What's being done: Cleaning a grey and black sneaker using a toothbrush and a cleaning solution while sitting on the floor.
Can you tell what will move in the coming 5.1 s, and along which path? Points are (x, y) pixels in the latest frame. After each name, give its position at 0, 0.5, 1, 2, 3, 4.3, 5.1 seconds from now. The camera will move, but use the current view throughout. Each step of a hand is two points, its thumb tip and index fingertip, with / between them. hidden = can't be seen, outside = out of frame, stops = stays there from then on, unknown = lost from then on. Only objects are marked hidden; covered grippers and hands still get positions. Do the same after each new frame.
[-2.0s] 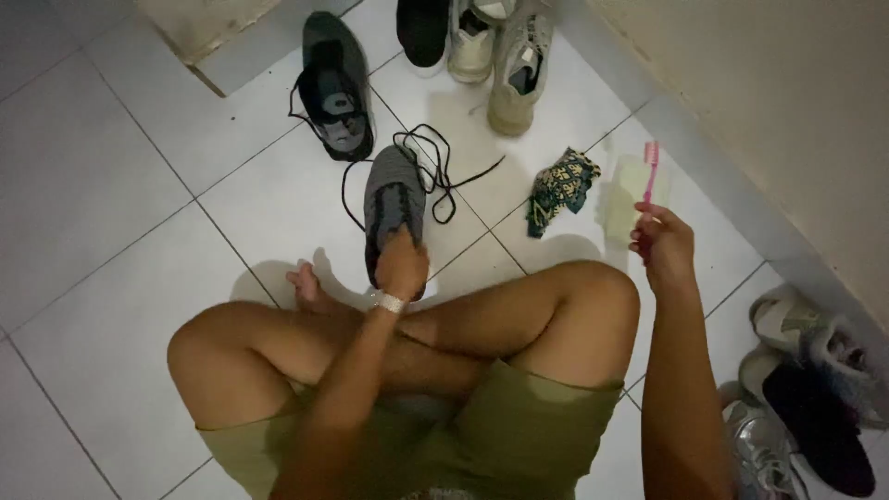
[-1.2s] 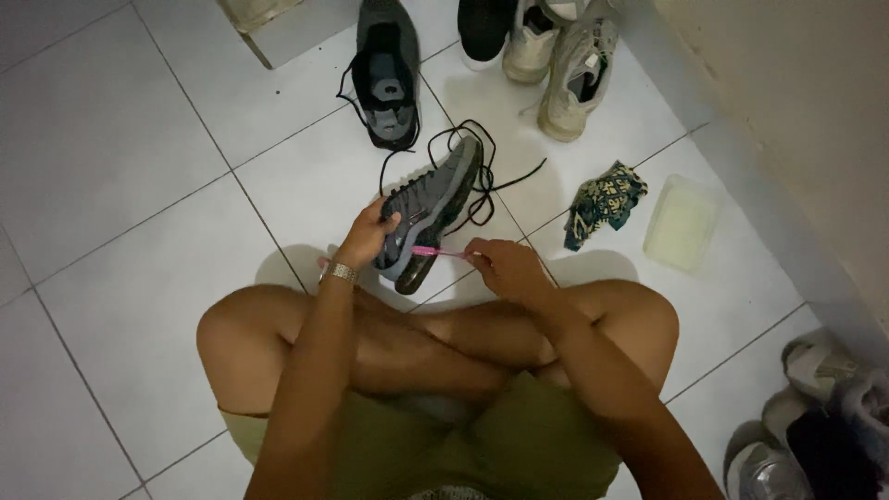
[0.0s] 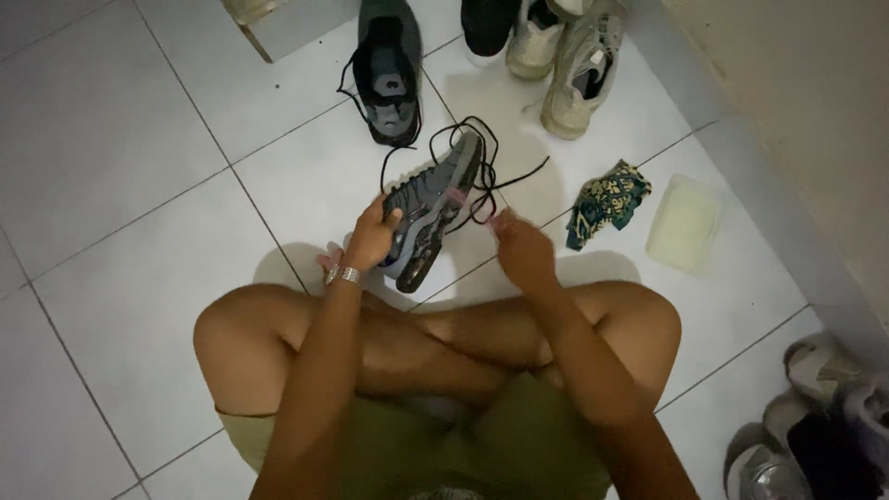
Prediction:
grey and black sneaker: (431, 210) (427, 209) (428, 210) (428, 213) (425, 208) (429, 207) (420, 191)
pink toothbrush: (476, 211) (487, 195) (488, 191) (491, 176) (469, 196) (454, 256) (458, 250)
left hand: (401, 205)/(391, 194) (393, 208)/(394, 204) (389, 208)/(393, 208) (389, 211)/(394, 206) (390, 209)/(392, 207) (394, 202)/(396, 206) (386, 194)/(390, 194)
right hand: (505, 231)/(500, 224) (507, 204)/(507, 217) (509, 210)/(509, 213) (509, 199)/(505, 203) (488, 213)/(484, 223) (475, 260)/(477, 268) (477, 266)/(482, 268)

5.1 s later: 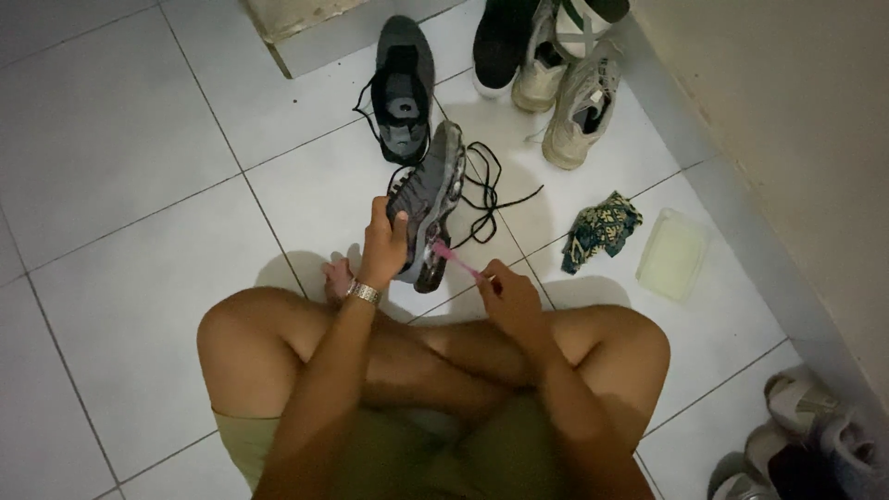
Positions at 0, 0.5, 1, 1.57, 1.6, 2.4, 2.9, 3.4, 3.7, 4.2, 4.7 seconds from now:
grey and black sneaker: (428, 206) (425, 201) (422, 190) (424, 194) (424, 192) (425, 198) (423, 199) (426, 206) (435, 214) (448, 230) (452, 229)
pink toothbrush: (461, 264) (469, 255) (462, 268) (468, 277) (467, 283) (469, 280) (468, 280) (474, 257) (471, 255) (478, 247) (476, 247)
right hand: (479, 279)/(483, 283) (484, 265)/(487, 272) (479, 277)/(485, 288) (487, 283)/(495, 290) (486, 288)/(495, 294) (493, 287)/(500, 294) (491, 284)/(497, 291) (496, 267)/(501, 277) (490, 261)/(496, 274) (498, 252)/(505, 274) (497, 258)/(502, 277)

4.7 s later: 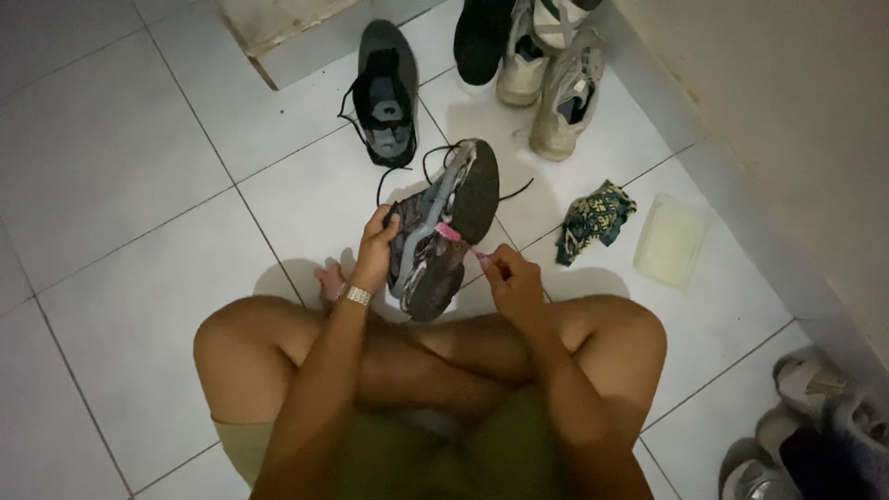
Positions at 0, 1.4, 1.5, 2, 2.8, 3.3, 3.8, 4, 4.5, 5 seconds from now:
grey and black sneaker: (442, 229) (433, 223) (431, 218) (425, 220) (432, 234) (450, 206) (445, 202) (439, 202) (442, 203) (447, 194)
pink toothbrush: (467, 246) (464, 264) (465, 259) (470, 275) (489, 259) (514, 232) (500, 214) (491, 244) (493, 206) (490, 207)
left hand: (392, 207)/(401, 220) (415, 236)/(398, 228) (396, 270)/(391, 265) (416, 237)/(398, 261) (420, 200)/(413, 231) (445, 210)/(440, 217) (437, 199)/(436, 189) (434, 200)/(430, 192) (439, 206)/(433, 202) (442, 196)/(435, 187)
right hand: (488, 256)/(494, 274) (486, 269)/(494, 277) (487, 262)/(493, 271) (488, 282)/(500, 301) (510, 272)/(513, 300) (531, 251)/(537, 271) (511, 234)/(520, 260) (503, 257)/(512, 288) (507, 222)/(513, 254) (505, 228)/(513, 259)

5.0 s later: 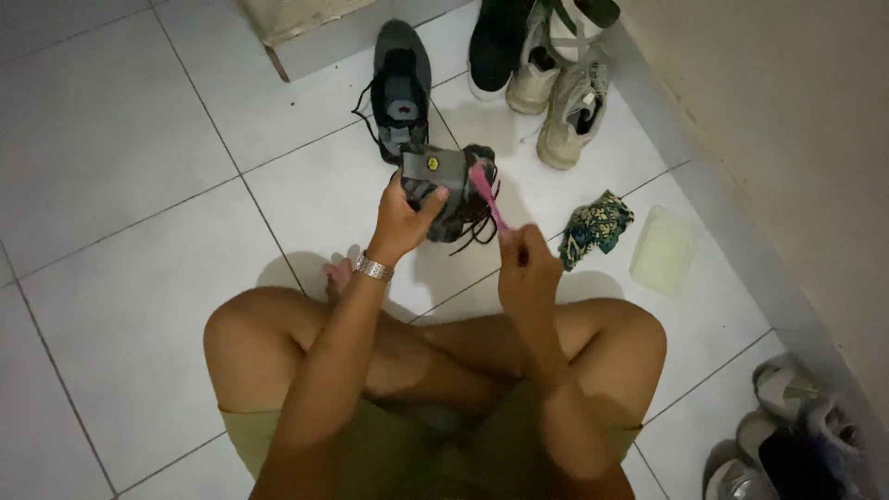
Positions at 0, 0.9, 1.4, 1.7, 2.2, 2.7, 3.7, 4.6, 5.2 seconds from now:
grey and black sneaker: (447, 189) (439, 221) (444, 235) (444, 230) (441, 228) (432, 225) (442, 249) (450, 258) (439, 245)
pink toothbrush: (492, 204) (475, 232) (487, 206) (487, 212) (476, 236) (469, 240) (466, 216) (494, 217) (480, 250)
left hand: (444, 191)/(435, 182) (402, 157)/(409, 192) (417, 163)/(417, 190) (418, 163)/(420, 188) (408, 161)/(419, 184) (390, 161)/(408, 172) (406, 177)/(424, 186) (452, 220)/(451, 224) (424, 214)/(423, 206)
right hand: (506, 226)/(512, 256) (493, 243)/(508, 261) (504, 216)/(514, 236) (502, 223)/(514, 241) (494, 247)/(508, 261) (486, 246)/(499, 259) (489, 221)/(503, 238) (508, 225)/(517, 244) (492, 257)/(501, 270)

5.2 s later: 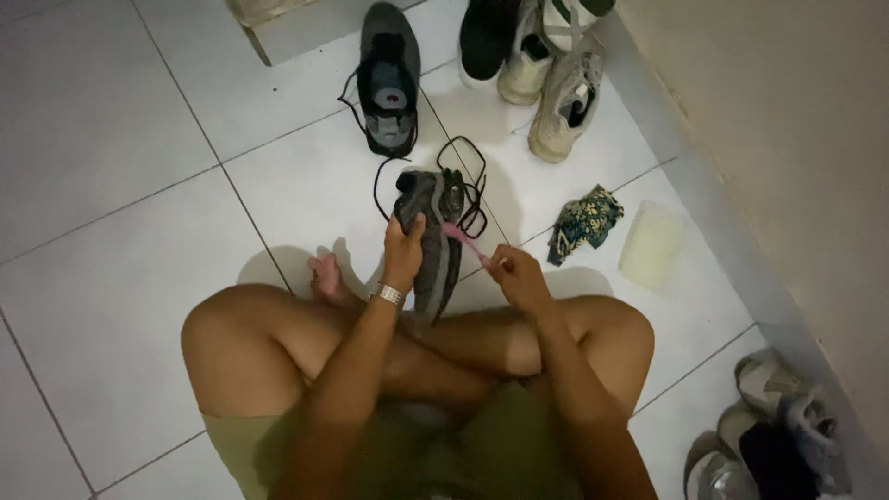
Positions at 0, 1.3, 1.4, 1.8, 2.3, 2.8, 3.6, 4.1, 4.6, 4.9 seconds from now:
grey and black sneaker: (432, 242) (439, 237) (441, 239) (441, 232) (442, 242) (447, 241) (451, 249) (450, 251) (439, 230) (433, 225)
pink toothbrush: (472, 247) (471, 269) (482, 254) (457, 269) (467, 255) (441, 288) (487, 250) (486, 257) (457, 294) (453, 303)
left hand: (418, 210)/(416, 202) (438, 210)/(442, 200) (441, 211)/(443, 202) (437, 201)/(435, 196) (441, 205)/(438, 200) (444, 207)/(440, 206) (446, 214)/(446, 213) (446, 214)/(445, 210) (430, 197)/(427, 190) (421, 193)/(422, 191)
right hand: (484, 254)/(493, 268) (493, 261)/(511, 270) (507, 239)/(529, 258) (479, 243)/(503, 260) (494, 216)/(511, 236) (452, 254)/(473, 267) (521, 224)/(528, 244) (520, 232)/(528, 259) (486, 275)/(498, 294) (486, 279)/(495, 309)

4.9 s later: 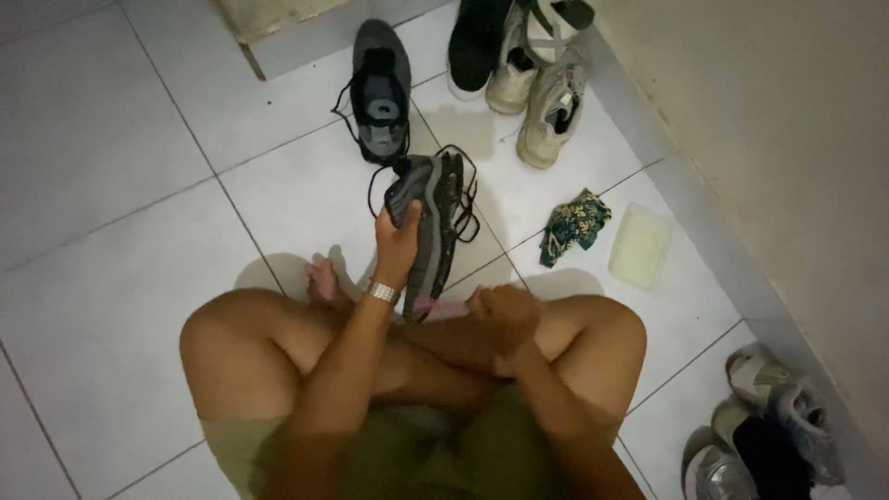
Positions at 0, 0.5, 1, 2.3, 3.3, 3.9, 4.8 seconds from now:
pink toothbrush: (450, 308) (442, 325) (441, 324) (445, 310) (447, 285) (439, 303) (438, 287)
left hand: (416, 199)/(416, 198) (406, 202)/(407, 203) (415, 206)/(417, 213) (407, 206)/(403, 205) (410, 211)/(407, 210) stops
right hand: (482, 284)/(491, 313) (496, 280)/(499, 305) (465, 317)/(474, 309) (451, 331)/(439, 346) (462, 303)/(452, 343) (449, 329)/(445, 355) (447, 316)/(451, 310)

